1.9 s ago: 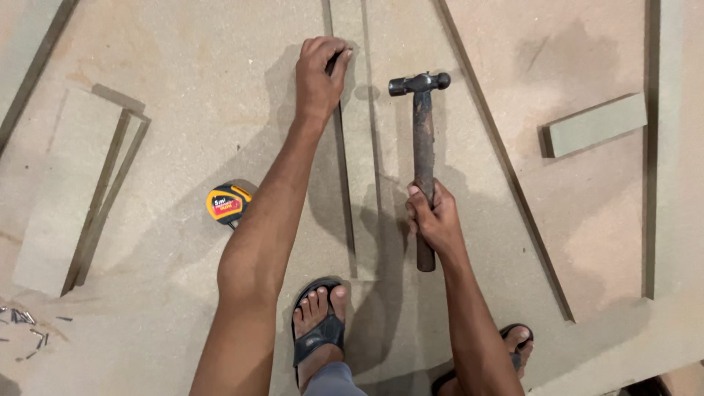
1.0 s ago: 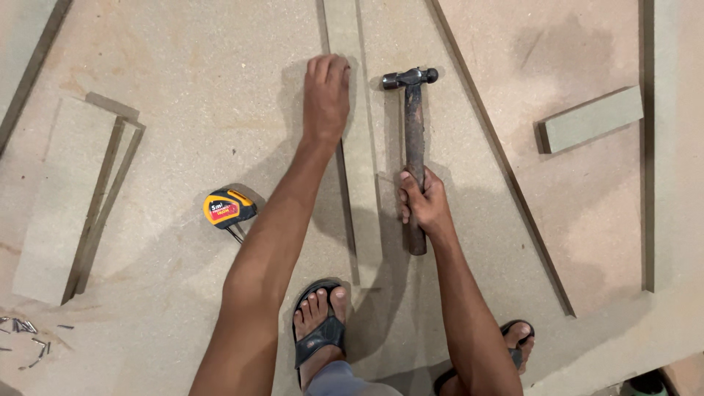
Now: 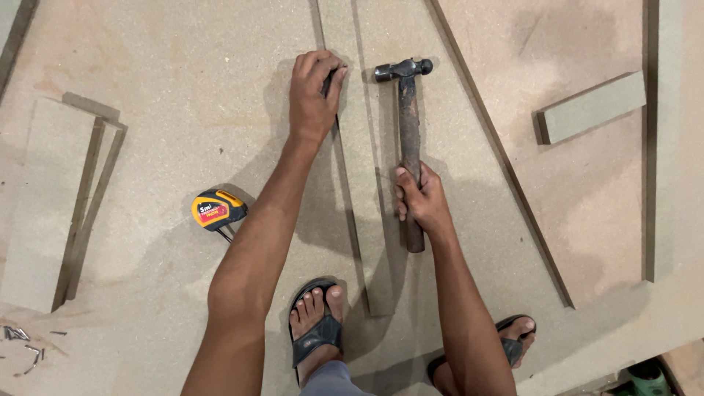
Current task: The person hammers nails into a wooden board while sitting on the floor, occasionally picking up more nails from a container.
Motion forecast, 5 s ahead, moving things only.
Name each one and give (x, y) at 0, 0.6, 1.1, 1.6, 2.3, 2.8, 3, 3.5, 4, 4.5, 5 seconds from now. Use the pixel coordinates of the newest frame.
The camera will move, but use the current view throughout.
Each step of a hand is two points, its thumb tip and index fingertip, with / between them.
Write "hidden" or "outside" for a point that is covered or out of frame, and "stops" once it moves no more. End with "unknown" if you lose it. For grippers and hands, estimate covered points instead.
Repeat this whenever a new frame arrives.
ball-peen hammer: (409, 141) (409, 141) (386, 123) (438, 158) (384, 128) (413, 146) (414, 158) (346, 148) (173, 225) (231, 215) (430, 145)
small metal nail: (345, 68) (343, 70) (342, 77) (357, 230) stops
left hand: (346, 71)/(340, 65) (344, 73)/(340, 67) (343, 86)/(339, 74) (367, 106)/(320, 41) (364, 108)/(319, 46) (381, 160)/(332, 112) (376, 172)/(336, 129) (398, 228)/(359, 191) (105, 318)/(82, 327) (24, 343)/(28, 341) (346, 93)/(345, 80)
right hand: (398, 170)/(399, 180) (399, 169)/(398, 180) (396, 170)/(410, 169) (411, 192)/(424, 182) (390, 169)/(405, 169) (397, 181)/(403, 189) (397, 191)/(402, 202) (331, 182)/(340, 189) (197, 256)/(205, 249) (234, 251)/(244, 245) (406, 178)/(408, 181)

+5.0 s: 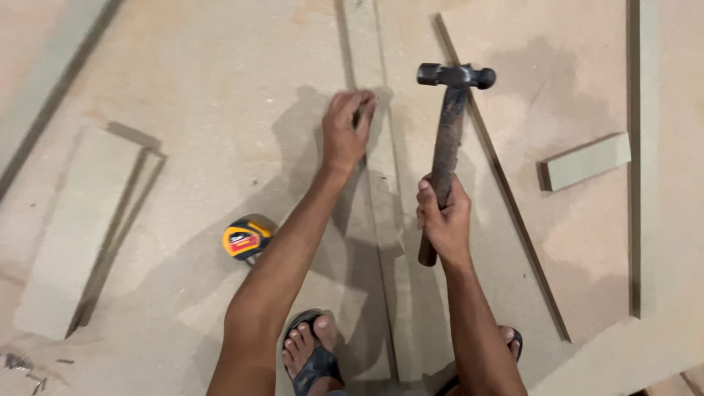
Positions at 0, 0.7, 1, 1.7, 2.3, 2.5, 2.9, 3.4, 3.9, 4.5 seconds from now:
ball-peen hammer: (447, 152) (429, 154) (426, 152) (411, 123) (402, 127) (424, 109) (415, 110) (419, 109) (448, 175) (336, 224)
small metal nail: (371, 97) (366, 79) (366, 80) (368, 78) (363, 85) (363, 85) (363, 85) (363, 85) (363, 85) hidden
left hand: (367, 104)/(366, 93) (361, 86)/(360, 77) (362, 87)/(359, 78) (363, 89)/(360, 79) (380, 114)/(345, 62) (379, 113)/(335, 58) (377, 109)/(333, 57) (377, 106)/(332, 57) (396, 207)/(368, 168) (228, 305)/(201, 304)
right hand: (424, 182)/(424, 187) (414, 184)/(416, 189) (414, 182)/(416, 188) (416, 164)/(427, 151) (408, 161)/(421, 154) (423, 161)/(436, 145) (417, 155)/(429, 150) (421, 151)/(432, 147) (432, 205)/(434, 207) (320, 231)/(328, 232)

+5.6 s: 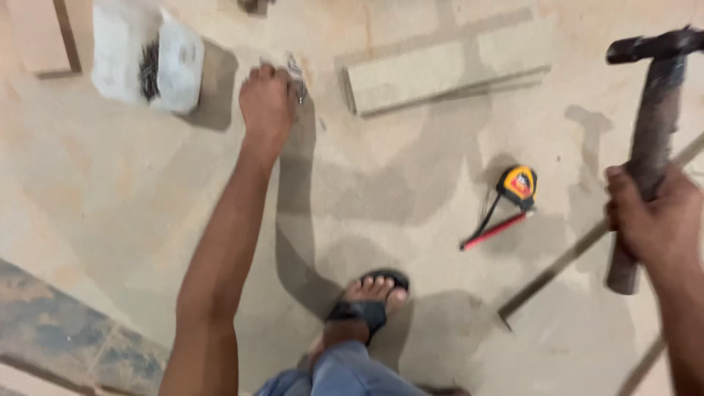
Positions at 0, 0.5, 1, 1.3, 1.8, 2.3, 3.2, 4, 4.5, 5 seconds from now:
ball-peen hammer: (651, 148) (631, 266) (615, 286) (613, 302) (583, 347) (556, 359) (545, 359) (554, 354) (536, 341) (603, 330)
small metal nail: hidden hidden hidden hidden hidden (548, 306) (540, 300) (485, 318) stops
left hand: (289, 77)/(286, 73) (311, 59)/(307, 51) (319, 70)/(312, 68) (315, 69)/(309, 59) (301, 48)/(288, 27) (529, 294)/(539, 291) (529, 292)/(541, 287) (515, 269)/(559, 276) (515, 272)/(544, 276) (493, 280)/(518, 275)
right hand: (616, 175)/(623, 187) (604, 280)/(620, 290) (588, 293)/(596, 305) (588, 321)/(596, 329) (564, 351)/(565, 358) (540, 359)/(535, 366) (532, 379)/(547, 375) (536, 373)/(548, 374) (518, 355)/(528, 360) (579, 329)/(574, 331)

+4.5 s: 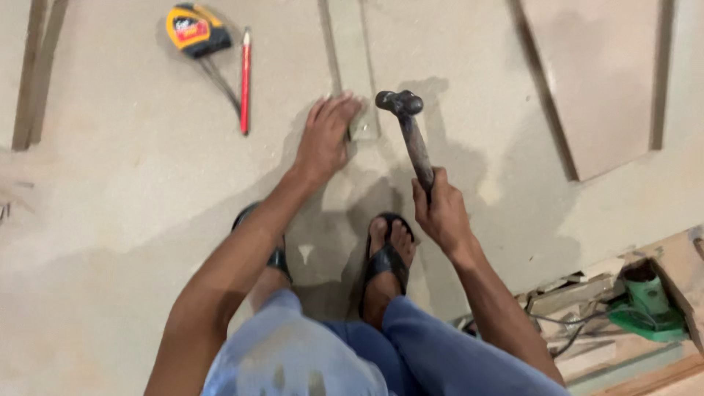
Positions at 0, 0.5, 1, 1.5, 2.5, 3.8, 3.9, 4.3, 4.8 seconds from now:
ball-peen hammer: (420, 160) (426, 100) (375, 61) (370, 61) (376, 68) (430, 112) (429, 112) (418, 108) (408, 109)
small metal nail: hidden hidden hidden hidden outside (326, 11) (329, 13) stops
left hand: (345, 130)/(364, 107) (330, 160)/(336, 136) outside (21, 184)/(17, 184) outside (328, 26)/(325, 19) (330, 27)/(327, 19) stops
right hand: (417, 187)/(429, 181) (409, 123)/(416, 126) (365, 85)/(370, 80) (360, 84)/(365, 80) (366, 92)/(370, 88) (414, 126)/(415, 128) (413, 127)/(414, 127) (404, 125)/(406, 124) (395, 127)/(398, 128)

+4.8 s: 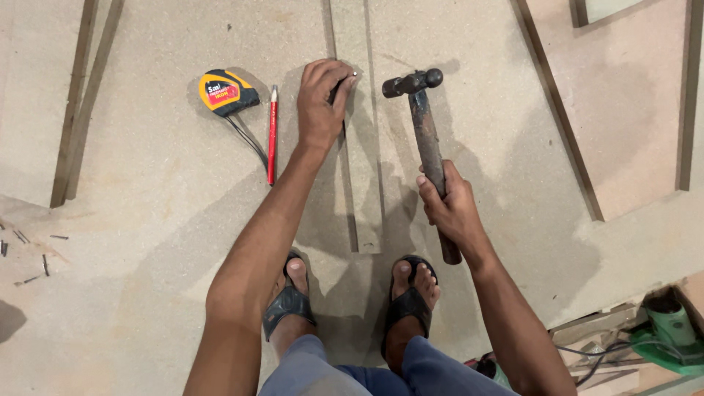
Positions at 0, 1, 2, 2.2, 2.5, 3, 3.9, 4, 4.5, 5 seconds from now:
ball-peen hammer: (431, 157) (410, 127) (393, 133) (396, 110) (387, 96) (321, 112) (340, 115) (357, 122) (436, 165) (445, 183)
small metal nail: hidden hidden hidden hidden hidden hidden (26, 227) (37, 217) (339, 141) (356, 130)
left hand: (353, 80)/(350, 72) (363, 97)/(346, 61) (369, 105)/(333, 46) (367, 105)/(332, 46) (285, 117)/(256, 89) (78, 244)/(58, 241) (34, 225)/(32, 225) (50, 214)/(47, 210) (339, 145)/(338, 141) (353, 136)/(352, 128)
right hand: (418, 177)/(421, 174) (409, 157)/(423, 138) (396, 151)/(407, 144) (392, 139)/(403, 133) (376, 121)/(381, 121) (322, 131)/(329, 137) (340, 137)/(346, 141) (352, 144)/(359, 147) (423, 179)/(426, 185) (433, 198)/(433, 201)

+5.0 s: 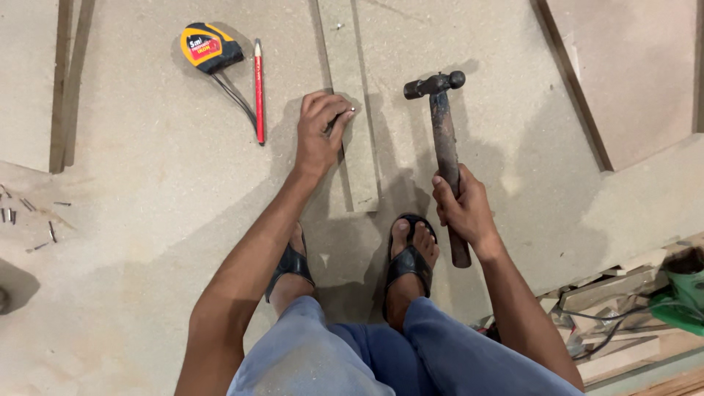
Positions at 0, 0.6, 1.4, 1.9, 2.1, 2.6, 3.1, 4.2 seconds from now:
ball-peen hammer: (448, 161) (427, 165) (462, 196) (512, 206) (418, 166) (443, 119) (456, 133) (456, 133)
long narrow wooden strip: (350, 93) (350, 93) (350, 93) (350, 93) (350, 93) (350, 93) (348, 29) (481, 34)
left hand: (350, 115)/(348, 107) (353, 122)/(351, 110) (368, 142)/(333, 81) (368, 142)/(332, 82) (369, 141)/(328, 81) (361, 134)/(357, 109) (361, 118)/(357, 110) (337, 115)/(339, 103)
right hand: (434, 177)/(436, 181) (423, 189)/(434, 182) (435, 210)/(441, 199) (446, 202)/(448, 206) (409, 183)/(416, 174) (440, 138)/(455, 122) (368, 184)/(391, 151) (479, 173)/(508, 148)

